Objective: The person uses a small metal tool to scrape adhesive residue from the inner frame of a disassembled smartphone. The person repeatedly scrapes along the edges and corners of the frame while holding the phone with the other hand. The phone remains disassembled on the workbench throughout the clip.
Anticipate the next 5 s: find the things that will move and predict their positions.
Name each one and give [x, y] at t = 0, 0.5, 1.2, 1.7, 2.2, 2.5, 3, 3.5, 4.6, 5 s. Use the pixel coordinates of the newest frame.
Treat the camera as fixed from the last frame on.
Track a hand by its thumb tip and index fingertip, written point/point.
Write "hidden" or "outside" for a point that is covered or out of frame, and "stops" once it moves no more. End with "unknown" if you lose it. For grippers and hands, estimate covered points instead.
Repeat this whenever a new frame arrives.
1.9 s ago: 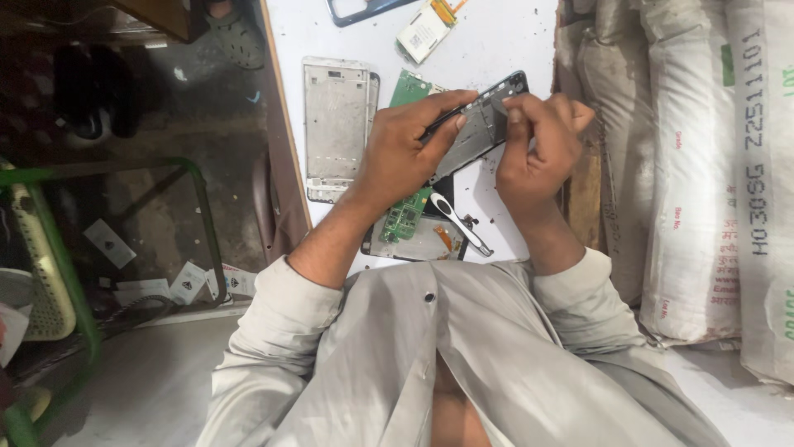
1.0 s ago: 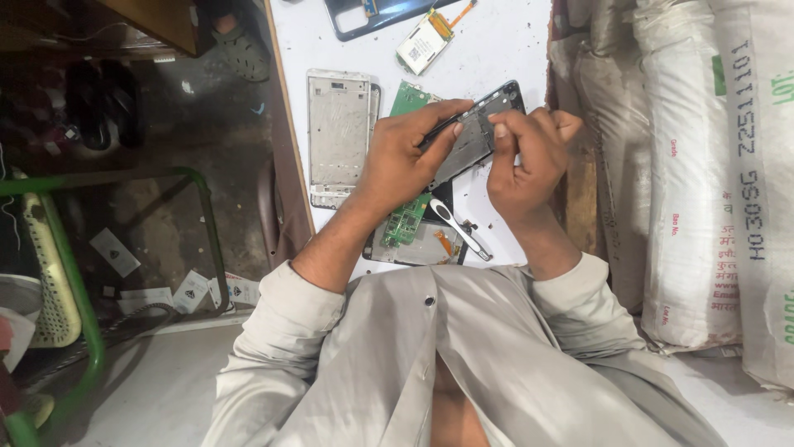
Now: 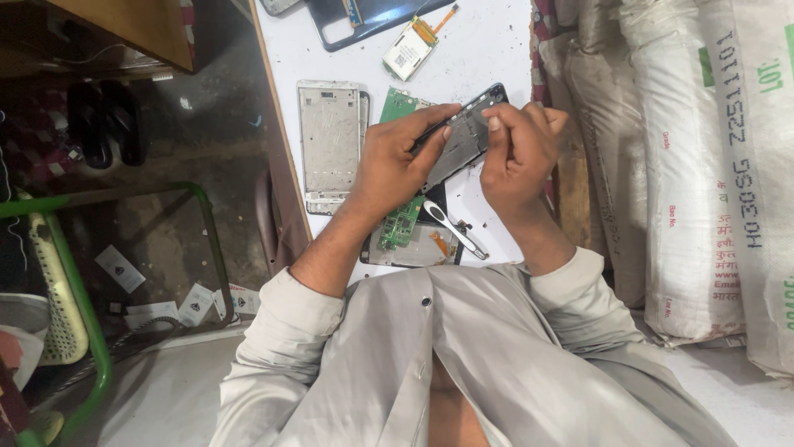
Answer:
black smartphone inner frame: [455, 140] [452, 110] [450, 71] [456, 46] [446, 51] [448, 46] [442, 54] [440, 65] [398, 66] [392, 58]
small metal scraping blade: [480, 114] [470, 88] [466, 48] [483, 11] [473, 16] [476, 10] [465, 20] [458, 35] [406, 39] [400, 32]
left hand: [448, 131]/[455, 108] [444, 100]/[452, 76] [440, 60]/[450, 35] [442, 38]/[453, 8] [432, 39]/[445, 10] [435, 34]/[447, 6] [429, 45]/[440, 15] [426, 56]/[436, 26] [384, 55]/[391, 27] [378, 50]/[385, 21]
right hand: [495, 117]/[484, 116] [483, 89]/[475, 90] [480, 49]/[471, 49] [497, 11]/[488, 11] [488, 15]/[478, 16] [489, 9]/[480, 13] [477, 21]/[470, 24] [471, 35]/[464, 39] [407, 50]/[413, 37] [402, 42]/[410, 49]

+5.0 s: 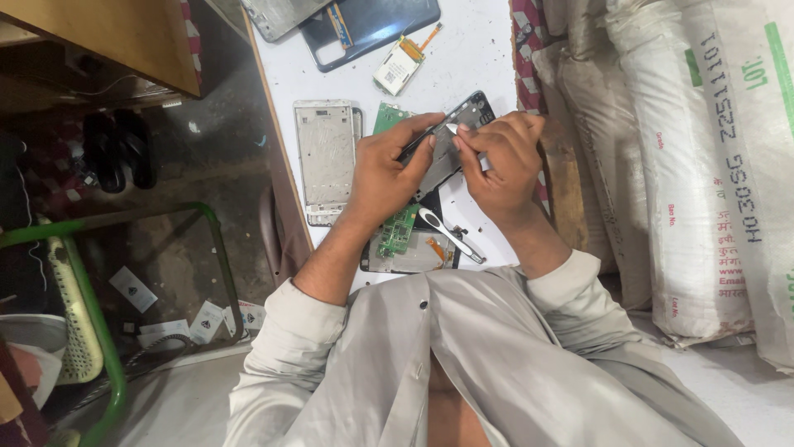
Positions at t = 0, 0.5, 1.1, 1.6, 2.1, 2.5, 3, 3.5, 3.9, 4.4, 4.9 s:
black smartphone inner frame: [444, 147] [434, 145] [420, 152] [400, 148] [391, 145] [392, 149] [388, 151] [388, 155] [386, 153] [382, 151] [377, 150]
small metal scraping blade: [453, 128] [444, 131] [441, 132] [413, 128] [403, 125] [404, 127] [406, 125] [400, 131] [393, 133] [397, 124] [385, 128]
left hand: [432, 141]/[437, 116] [420, 137]/[427, 115] [406, 143]/[413, 120] [386, 139]/[393, 116] [378, 138]/[384, 115] [379, 140]/[385, 117] [376, 142]/[382, 119] [375, 144]/[382, 121] [373, 144]/[379, 121] [369, 142]/[376, 119] [363, 142]/[369, 119]
right hand: [454, 134]/[463, 142] [446, 138]/[456, 145] [442, 136]/[446, 142] [418, 130]/[417, 130] [411, 127]/[408, 129] [412, 130]/[409, 132] [414, 126]/[410, 129] [408, 133]/[404, 136] [402, 135]/[398, 135] [401, 126]/[399, 129] [392, 132]/[388, 133]

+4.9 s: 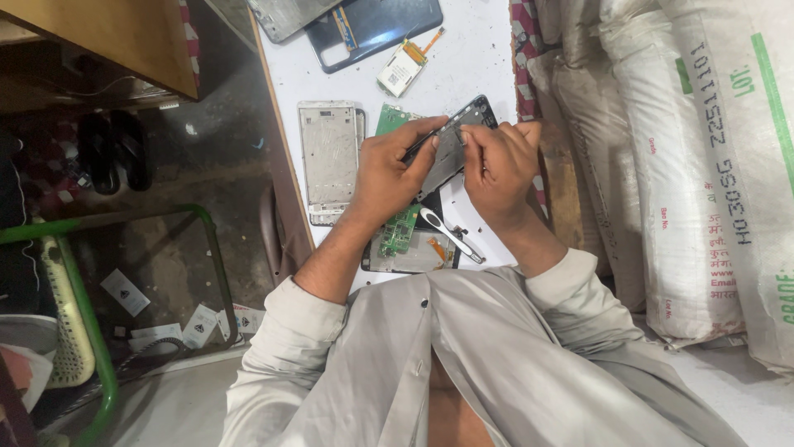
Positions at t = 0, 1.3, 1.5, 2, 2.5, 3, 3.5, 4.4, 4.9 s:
black smartphone inner frame: [448, 149] [449, 148] [451, 150] [453, 153] [455, 157] [454, 159] [462, 146] [458, 129] [461, 130]
small metal scraping blade: [460, 128] [469, 124] [471, 126] [467, 133] [466, 143] [473, 134] [514, 111] [470, 112] [478, 112]
left hand: [435, 141]/[441, 119] [436, 141]/[444, 118] [439, 143]/[447, 120] [441, 143]/[448, 120] [443, 150]/[450, 128] [442, 150]/[449, 130] [443, 141]/[448, 119] [447, 121]/[450, 102] [450, 125]/[453, 105]
right hand: [466, 132]/[464, 132] [474, 125]/[474, 127] [476, 127]/[476, 129] [473, 136]/[475, 137] [471, 144]/[472, 148] [477, 137]/[478, 138] [517, 117]/[518, 104] [470, 119]/[478, 115] [484, 118]/[480, 113]

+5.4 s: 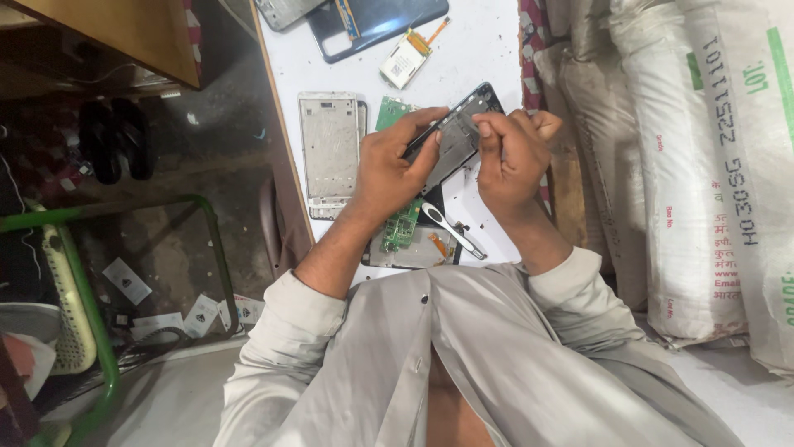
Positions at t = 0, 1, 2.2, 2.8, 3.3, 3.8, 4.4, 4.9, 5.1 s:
black smartphone inner frame: [452, 139] [460, 150] [454, 197] [458, 203] [492, 206] [499, 208] [494, 207] [486, 199] [488, 187]
small metal scraping blade: [473, 119] [482, 130] [481, 170] [477, 181] [516, 201] [544, 207] [517, 191] [514, 182] [513, 181]
left hand: [438, 134]/[443, 109] [446, 146]/[452, 120] [443, 192]/[450, 163] [446, 199]/[453, 171] [481, 203]/[487, 180] [488, 204]/[493, 180] [483, 217]/[496, 178] [475, 200]/[477, 176] [474, 193]/[477, 170]
right hand: [479, 122]/[474, 122] [490, 131]/[485, 130] [490, 168]/[485, 165] [485, 181]/[482, 181] [523, 205]/[518, 201] [548, 222]/[551, 212] [522, 198]/[520, 189] [519, 191]/[517, 183] [513, 187]/[515, 180]

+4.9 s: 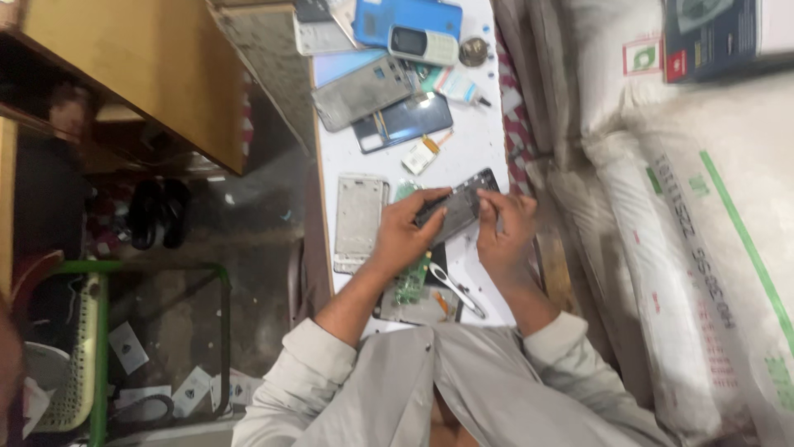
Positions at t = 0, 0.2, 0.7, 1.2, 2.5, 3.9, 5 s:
black smartphone inner frame: [454, 209] [456, 200] [455, 201] [452, 196] [452, 213] [406, 165] [411, 171]
small metal scraping blade: [478, 194] [477, 194] [479, 192] [479, 182] [499, 188] [438, 169] [446, 180]
left hand: [444, 209]/[445, 188] [444, 205]/[447, 185] [445, 202]/[447, 183] [442, 195]/[444, 177] [441, 207]/[440, 179] [423, 183]/[429, 179] [426, 190]/[436, 176]
right hand: [483, 202]/[480, 194] [478, 199]/[479, 193] [481, 196]/[482, 190] [482, 188]/[483, 182] [507, 188]/[503, 186] [444, 178]/[442, 172] [451, 183]/[447, 180]

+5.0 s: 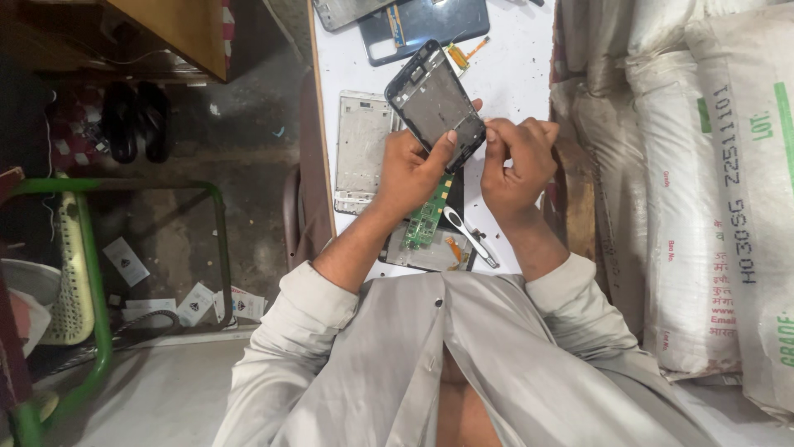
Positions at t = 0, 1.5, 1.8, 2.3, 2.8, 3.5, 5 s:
black smartphone inner frame: [435, 107] [432, 114] [430, 115] [438, 114] [440, 118] [443, 118] [448, 125]
small metal scraping blade: [483, 124] [474, 129] [469, 132] [477, 130] [480, 136] stops
left hand: [453, 135]/[469, 117] [449, 138]/[465, 113] [449, 138]/[462, 127] [455, 142]/[469, 122] [458, 146]/[473, 124] [459, 144]/[476, 120] [462, 152]/[476, 132]
right hand: [489, 129]/[485, 125] [479, 133]/[475, 131] [477, 134]/[473, 133] [486, 128]/[483, 128] [486, 142]/[482, 143] [488, 139]/[487, 136] [490, 140]/[488, 138]

